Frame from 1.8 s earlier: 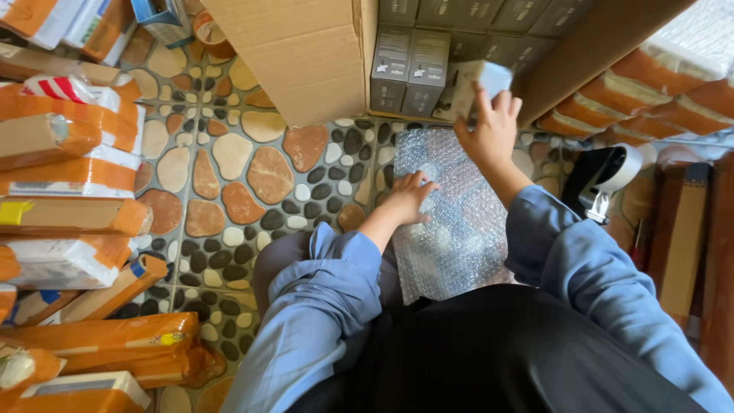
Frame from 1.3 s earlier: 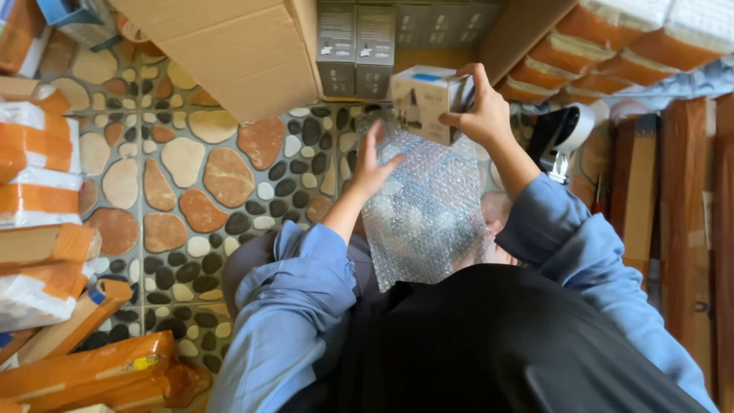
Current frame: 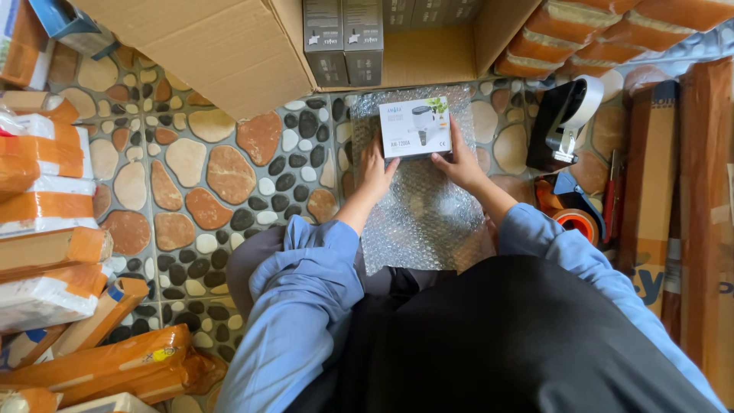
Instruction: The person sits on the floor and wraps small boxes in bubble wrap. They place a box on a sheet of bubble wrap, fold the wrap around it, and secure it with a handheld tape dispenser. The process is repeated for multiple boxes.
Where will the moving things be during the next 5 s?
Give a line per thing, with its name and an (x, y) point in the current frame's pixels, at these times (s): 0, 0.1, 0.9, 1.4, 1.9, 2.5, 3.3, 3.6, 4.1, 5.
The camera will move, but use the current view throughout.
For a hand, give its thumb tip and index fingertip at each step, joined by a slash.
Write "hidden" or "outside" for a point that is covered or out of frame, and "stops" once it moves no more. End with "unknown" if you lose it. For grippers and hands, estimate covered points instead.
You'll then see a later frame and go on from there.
small white and grey product box: (415, 128) (414, 129) (421, 136) (432, 179) (432, 179) (432, 179) (432, 179) (424, 182) (475, 190) (573, 180)
bubble wrap sheet: (417, 184) (417, 184) (417, 184) (417, 178) (419, 179) (433, 164) (430, 188) (441, 187) (439, 188) (449, 172)
left hand: (397, 159)/(377, 131) (396, 158)/(377, 132) (393, 162)/(367, 130) (422, 275)/(417, 256) (422, 253)/(414, 256) (391, 132)/(403, 137) (409, 163)/(408, 162) (409, 164)/(405, 166) (415, 156)/(412, 158) (432, 155)/(426, 155)
right hand: (430, 154)/(448, 110) (428, 154)/(448, 110) (429, 160)/(458, 112) (427, 291)/(426, 253) (443, 252)/(445, 249) (450, 125)/(439, 133) (424, 158)/(426, 148) (404, 183)/(409, 173) (401, 181)/(419, 173) (435, 179)/(428, 174)

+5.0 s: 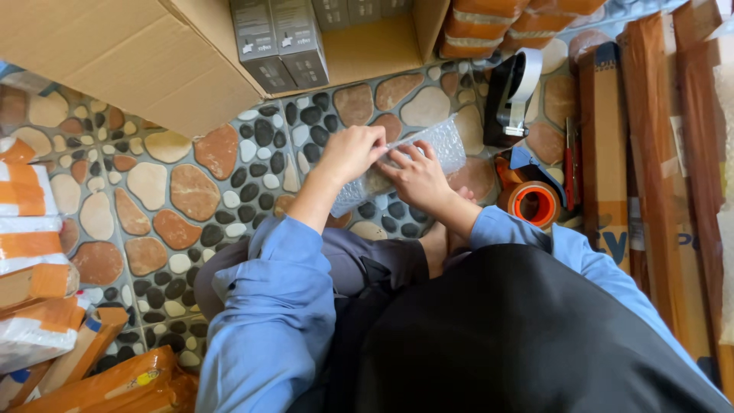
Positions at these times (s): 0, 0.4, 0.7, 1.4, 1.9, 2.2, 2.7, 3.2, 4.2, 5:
small white and grey product box: (388, 170) (357, 198) (317, 214) (257, 239) (302, 208) (311, 193) (330, 193) (320, 201) (273, 203) (346, 188)
bubble wrap sheet: (399, 164) (395, 162) (391, 164) (387, 168) (389, 172) (396, 166) (396, 167) (393, 167) (395, 169) (412, 156)
left hand: (383, 150)/(377, 150) (379, 176)/(389, 138) (375, 176)/(387, 165) (374, 186)/(379, 170) (375, 187)/(386, 178) (376, 184)/(389, 174) (375, 184)/(389, 174) (376, 185)/(388, 175) (317, 157)/(310, 155) (413, 192)/(395, 165)
right hand: (389, 173)/(382, 168) (388, 168)/(392, 172) (391, 169)/(391, 161) (387, 165)/(394, 177) (431, 141)/(420, 145) (527, 132)/(536, 120) (520, 141)/(523, 145) (460, 155)/(462, 158) (367, 216)/(348, 162) (425, 175)/(425, 143)

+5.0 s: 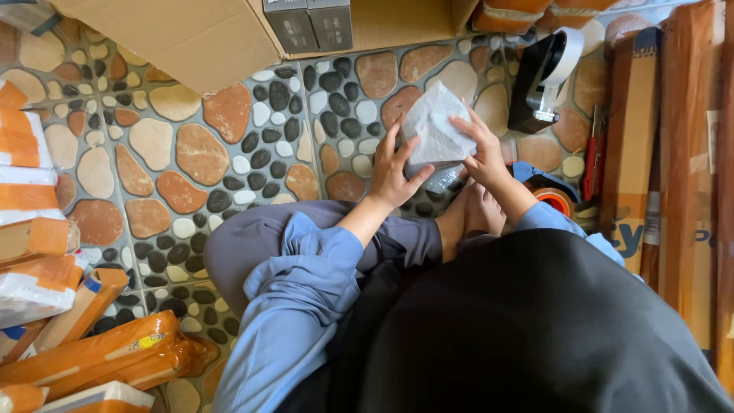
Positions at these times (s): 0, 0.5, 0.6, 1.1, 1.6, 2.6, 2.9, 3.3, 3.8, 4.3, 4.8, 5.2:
small white and grey product box: (440, 140) (438, 148) (436, 147) (439, 152) (439, 159) (446, 153) (447, 151) (445, 152) (441, 152) (444, 154) (441, 153) (460, 134)
bubble wrap sheet: (438, 131) (438, 141) (437, 141) (440, 148) (439, 156) (446, 150) (447, 149) (445, 149) (441, 149) (444, 152) (441, 153) (466, 122)
left hand: (436, 168)/(419, 139) (438, 149)/(426, 147) (433, 146)/(425, 141) (434, 149)/(435, 129) (427, 148)/(433, 160) (443, 157)/(451, 150) (442, 157)/(451, 148) (441, 156)/(450, 147) (444, 161)/(443, 168) (438, 162)/(433, 151) (418, 148)/(408, 130) (439, 178)/(420, 120)
right hand: (449, 152)/(452, 118) (451, 138)/(455, 138) (447, 136)/(453, 137) (447, 144)/(447, 120) (462, 146)/(453, 144) (552, 107)/(559, 100) (548, 98)/(550, 108) (531, 129)/(527, 131) (440, 147)/(452, 168) (448, 163)/(472, 172) (452, 176)/(475, 174) (478, 162)/(487, 110)

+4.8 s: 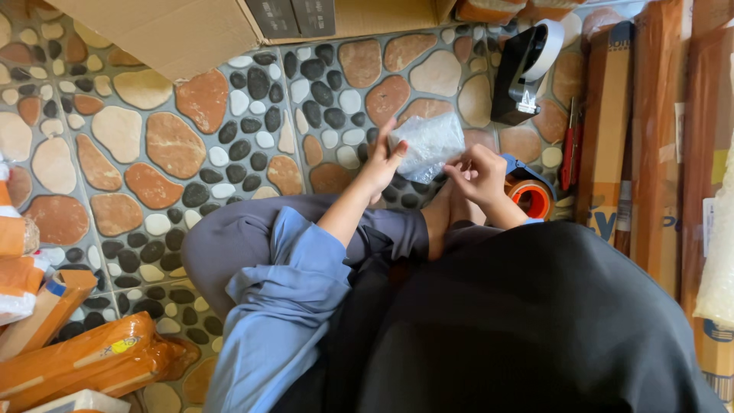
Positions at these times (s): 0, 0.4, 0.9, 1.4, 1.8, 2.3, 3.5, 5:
small white and grey product box: (428, 145) (446, 125) (434, 130) (423, 119) (420, 114) (417, 137) (427, 154) (414, 147)
bubble wrap sheet: (428, 145) (453, 114) (437, 123) (425, 113) (422, 108) (417, 131) (427, 151) (415, 143)
left hand: (405, 140)/(394, 121) (426, 170)/(408, 111) (417, 167)/(413, 128) (414, 156)/(408, 121) (415, 153)/(408, 117) (415, 140)/(404, 135) (429, 168)/(430, 141) (418, 158)/(419, 163)
right hand: (438, 168)/(461, 166) (464, 154)/(472, 102) (461, 147)/(456, 121) (514, 105)/(526, 83) (443, 139)/(448, 105) (434, 129)/(443, 140) (442, 144)/(431, 143) (422, 147)/(426, 154)

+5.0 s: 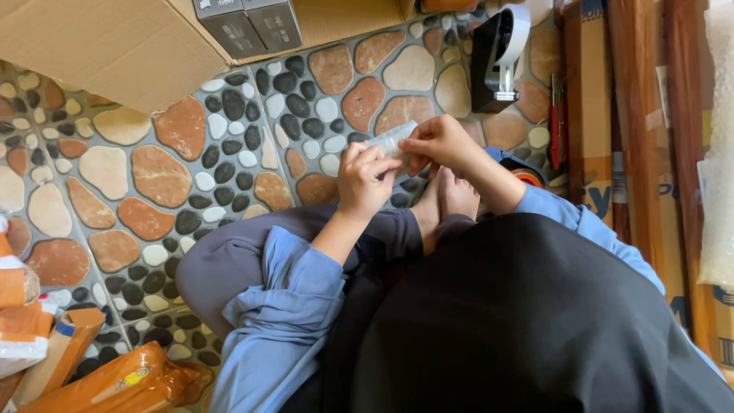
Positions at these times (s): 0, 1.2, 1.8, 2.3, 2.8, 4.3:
small white and grey product box: (392, 149) (402, 157) (399, 162) (375, 153) (339, 148) (317, 135)
bubble wrap sheet: (392, 146) (402, 157) (399, 162) (375, 153) (339, 148) (317, 135)
orange and blue handheld tape dispenser: (518, 171) (507, 185) (445, 174) (407, 164) (391, 176) (375, 164)
left hand: (398, 160)/(399, 165) (404, 166)/(395, 127) (404, 160)/(406, 133) (382, 178)/(385, 119) (321, 160)/(332, 98) (304, 144)/(299, 92)
right hand: (400, 148)/(405, 154) (530, 194)/(533, 163) (472, 194)/(436, 154) (426, 189)/(401, 140) (415, 197)/(383, 156) (405, 186)/(374, 144)

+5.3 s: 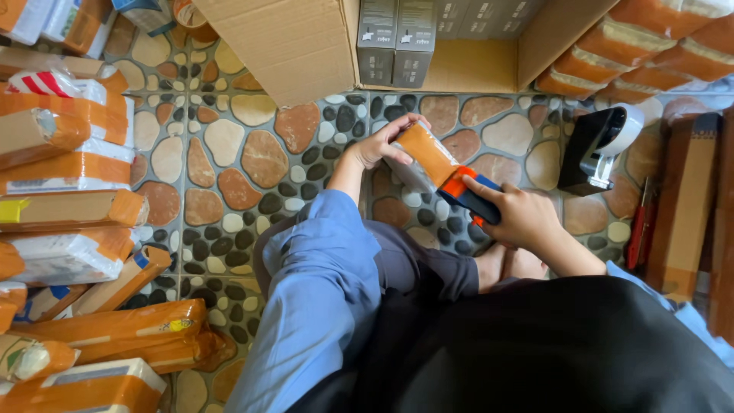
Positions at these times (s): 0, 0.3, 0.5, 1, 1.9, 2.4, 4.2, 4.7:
small white and grey product box: (419, 158) (420, 154) (416, 149) (461, 157) outside outside outside outside
bubble wrap sheet: (419, 158) (420, 154) (416, 149) (461, 157) outside outside outside outside
orange and blue handheld tape dispenser: (470, 196) (487, 193) (516, 198) (586, 245) stops
left hand: (413, 165)/(427, 122) (410, 162)/(422, 118) (405, 156)/(409, 111) (420, 145)/(432, 117) (437, 142)/(448, 121) (444, 144)/(453, 124) (443, 143)/(452, 125) (439, 135)/(451, 115)
right hand: (482, 223)/(465, 178) (491, 210)/(458, 175) (518, 221)/(505, 174) (604, 219)/(598, 196) outside outside outside (630, 181)/(649, 167)

